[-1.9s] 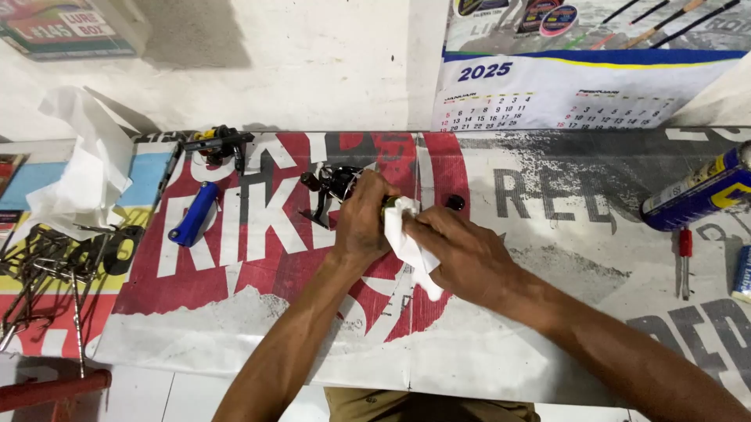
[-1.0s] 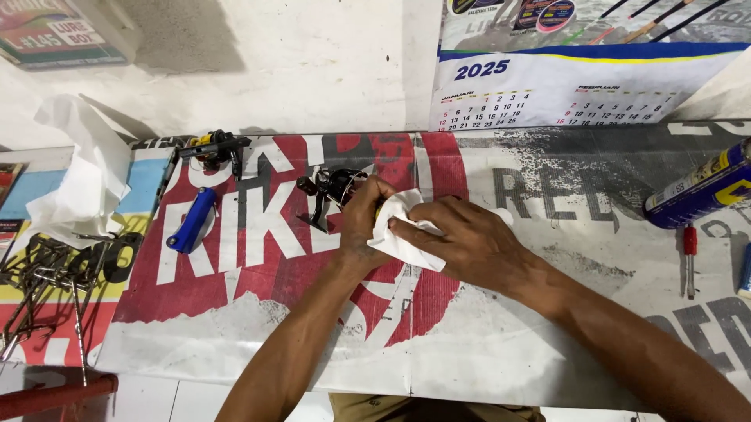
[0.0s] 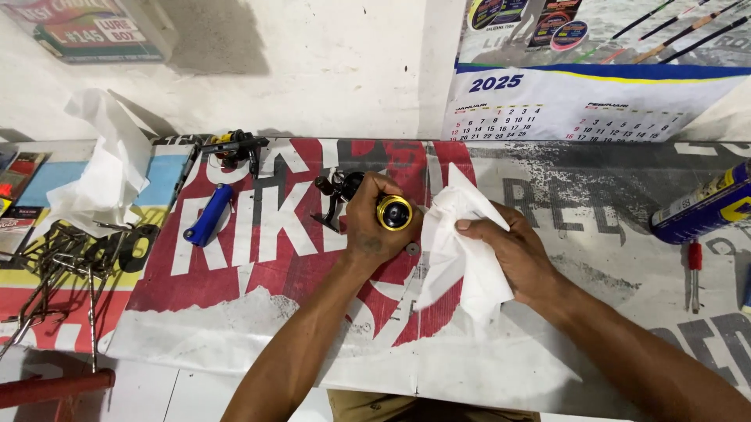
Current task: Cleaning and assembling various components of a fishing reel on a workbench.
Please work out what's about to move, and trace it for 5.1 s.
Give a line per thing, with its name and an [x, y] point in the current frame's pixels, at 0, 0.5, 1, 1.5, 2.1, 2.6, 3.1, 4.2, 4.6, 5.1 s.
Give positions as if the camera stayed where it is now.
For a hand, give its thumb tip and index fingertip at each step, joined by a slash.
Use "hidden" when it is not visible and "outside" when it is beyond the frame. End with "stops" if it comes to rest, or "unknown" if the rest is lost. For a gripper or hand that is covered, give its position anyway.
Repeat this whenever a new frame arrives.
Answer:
gold and black reel spool: [394, 212] [393, 210] [389, 211] [381, 212] [387, 212] [381, 218] [368, 218] [409, 219] [465, 178] [461, 185]
white tissue: [464, 244] [412, 236] [449, 244] [454, 193] [431, 214] [417, 234] [402, 256] [402, 236] [401, 230] [424, 193]
left hand: [411, 202]/[397, 196] [408, 214]/[402, 200] [399, 202]/[388, 197] [411, 202]/[393, 199] [416, 201]/[392, 200] [428, 209]/[390, 201] [402, 194]/[377, 198] [426, 236]/[416, 196] [423, 201]/[401, 176] [436, 220]/[409, 152]
right hand: [461, 229]/[453, 221] [434, 234]/[410, 225] [456, 240]/[428, 209] [471, 186]/[471, 167] [421, 227]/[419, 208] [399, 240]/[398, 240] [409, 245]/[390, 231] [417, 238]/[409, 199] [466, 189]/[464, 161] [424, 212]/[418, 144]

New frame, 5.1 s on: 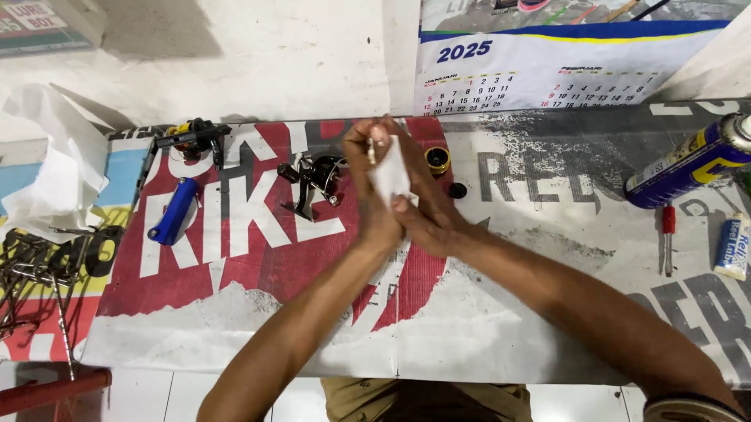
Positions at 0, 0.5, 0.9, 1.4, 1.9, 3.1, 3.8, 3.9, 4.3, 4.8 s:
white tissue: [390, 173] [416, 153] [412, 171] [398, 165] [428, 185] [427, 199] [443, 164] [444, 160] [435, 182] [411, 202]
left hand: [402, 201]/[374, 130] [392, 150]/[376, 116] [414, 163]/[426, 173] [391, 157]/[414, 144] [455, 191]/[383, 144] [425, 199]/[410, 173] [397, 237]/[402, 218] [394, 234]/[401, 221] [390, 223]/[391, 212] [395, 206]/[392, 176]
right hand: [389, 193]/[379, 121] [439, 146]/[414, 155] [414, 173]/[405, 155] [431, 202]/[424, 144] [445, 180]/[431, 160] [511, 264]/[528, 191] [450, 172]/[442, 155] [450, 164]/[444, 150] [434, 187]/[434, 171] [418, 212]/[408, 194]

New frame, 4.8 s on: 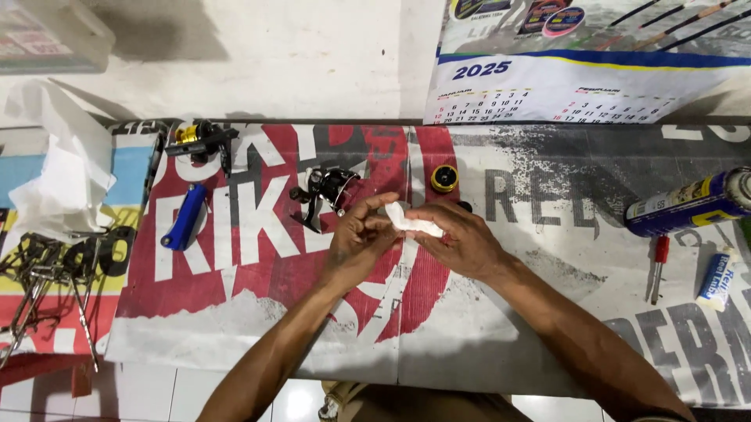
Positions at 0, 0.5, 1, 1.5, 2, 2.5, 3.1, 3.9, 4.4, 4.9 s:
white tissue: [413, 223] [413, 221] [406, 226] [420, 236] [439, 219] [448, 214] [442, 223] [418, 240] [428, 235] [428, 230]
black spinning reel body with handle: [327, 190] [327, 190] [327, 190] [327, 190] [327, 190] [327, 190] [320, 174] [315, 178] stops
left hand: [398, 228]/[396, 196] [408, 236]/[394, 201] [392, 227]/[382, 200] [412, 244]/[402, 218] [346, 213]/[326, 225] [360, 233]/[301, 176] [331, 206]/[311, 162] [394, 284]/[386, 257] [423, 234]/[413, 220] [409, 233]/[405, 212]
right hand: [420, 232]/[411, 216] [423, 219]/[403, 208] [402, 238]/[395, 217] [412, 224]/[405, 220] [427, 211]/[431, 204] [439, 206]/[441, 198] [428, 217]/[432, 208] [408, 244]/[403, 234] [422, 219]/[418, 215] [415, 215]/[413, 217]

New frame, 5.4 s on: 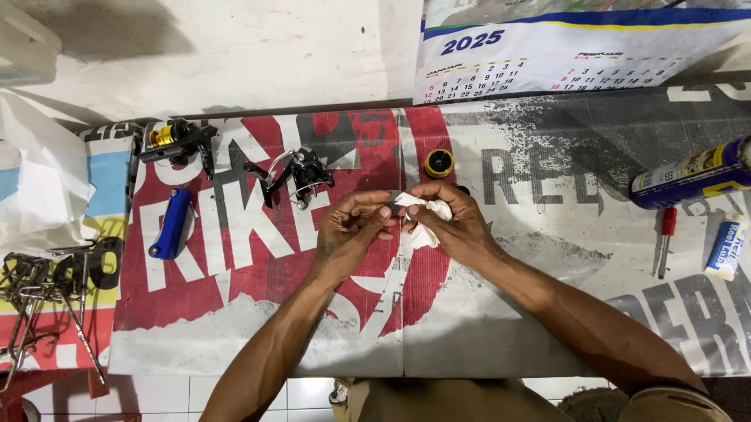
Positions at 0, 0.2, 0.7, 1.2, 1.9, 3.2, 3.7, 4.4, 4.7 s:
white tissue: [425, 219] [418, 230] [424, 224] [431, 237] [425, 236] [429, 220] [433, 228] [424, 224] [421, 229]
small dark round washer: [395, 210] [398, 211] [401, 214] [404, 217] hidden hidden hidden [376, 220] [377, 220]
left hand: [389, 211]/[389, 196] [393, 215]/[383, 190] [398, 216]/[380, 189] [399, 222]/[401, 207] [395, 217]/[407, 217] [401, 225]/[402, 205] [397, 224]/[398, 208] [395, 223]/[382, 201] [404, 226]/[400, 210]
right hand: [411, 206]/[408, 192] [409, 219]/[402, 201] [403, 222]/[398, 215] [403, 216]/[397, 222] [407, 213]/[396, 214] [398, 220]/[404, 214] [404, 216]/[406, 218] [412, 211]/[403, 198] [409, 214]/[405, 203]

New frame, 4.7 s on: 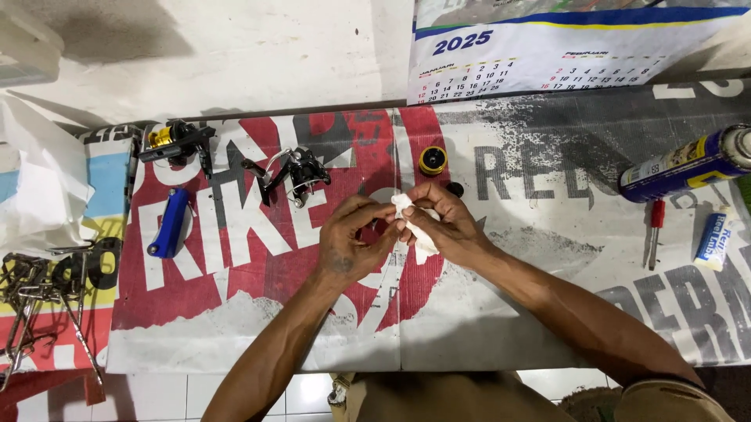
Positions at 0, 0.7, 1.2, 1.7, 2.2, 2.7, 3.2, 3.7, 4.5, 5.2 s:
gold and black reel spool: [433, 161] [433, 161] [433, 161] [434, 161] [395, 210] [388, 201] [380, 196] [377, 202] [383, 202] [373, 208]
white tissue: [417, 225] [423, 217] [522, 149] [463, 192] [399, 239] [398, 228] [412, 208] [426, 241] [436, 227] [388, 215]
left hand: [400, 221]/[396, 206] [389, 215]/[395, 211] [373, 209]/[370, 203] [363, 221]/[375, 216] [348, 201]/[393, 176] [359, 196]/[401, 188] [372, 198]/[386, 177] [384, 218]/[376, 189] [353, 204]/[386, 186] [353, 196]/[384, 199]
right hand: [404, 210]/[401, 199] [398, 218]/[396, 213] [507, 127]/[493, 126] [438, 184]/[437, 143] [400, 230]/[391, 194] [422, 228]/[403, 214] [417, 214]/[403, 208] [415, 225]/[400, 203] [429, 212]/[417, 192] [388, 218]/[376, 214]

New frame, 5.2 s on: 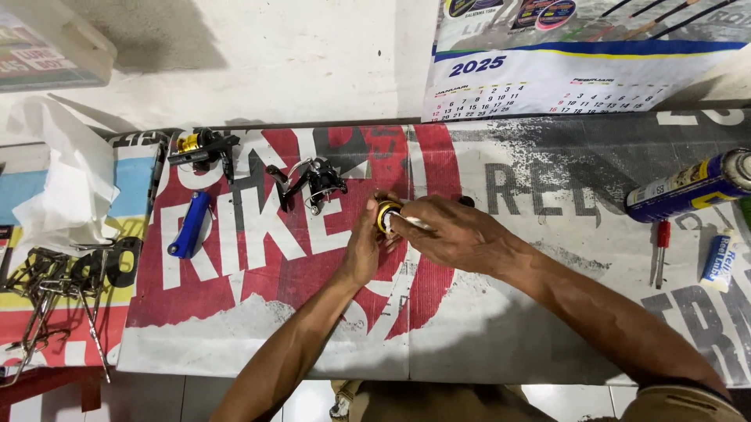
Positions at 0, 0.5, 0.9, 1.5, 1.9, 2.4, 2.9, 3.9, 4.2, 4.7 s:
gold and black reel spool: [388, 217] [394, 215] [390, 211] [383, 206] [379, 203] [383, 209] [385, 207] [394, 220] [394, 217] [386, 221]
white tissue: [407, 222] [429, 232] [445, 222] [399, 194] [384, 221] [430, 211] [423, 227] [436, 222] [455, 217] [433, 239]
left hand: [371, 204]/[400, 209] [395, 227]/[396, 201] [363, 204]/[395, 194] [361, 206]/[385, 191] [357, 203]/[378, 186] [355, 198]/[400, 204] [393, 213]/[377, 188] [413, 231]/[395, 203] [418, 236]/[397, 192] [373, 234]/[397, 207]
right hand: [406, 224]/[395, 220] [419, 234]/[406, 225] [437, 205]/[427, 190] [417, 210]/[404, 206] [405, 225]/[392, 223] [422, 208]/[412, 200] [415, 229]/[405, 223] [411, 240]/[410, 222] [439, 212]/[424, 206] [418, 238]/[406, 230]

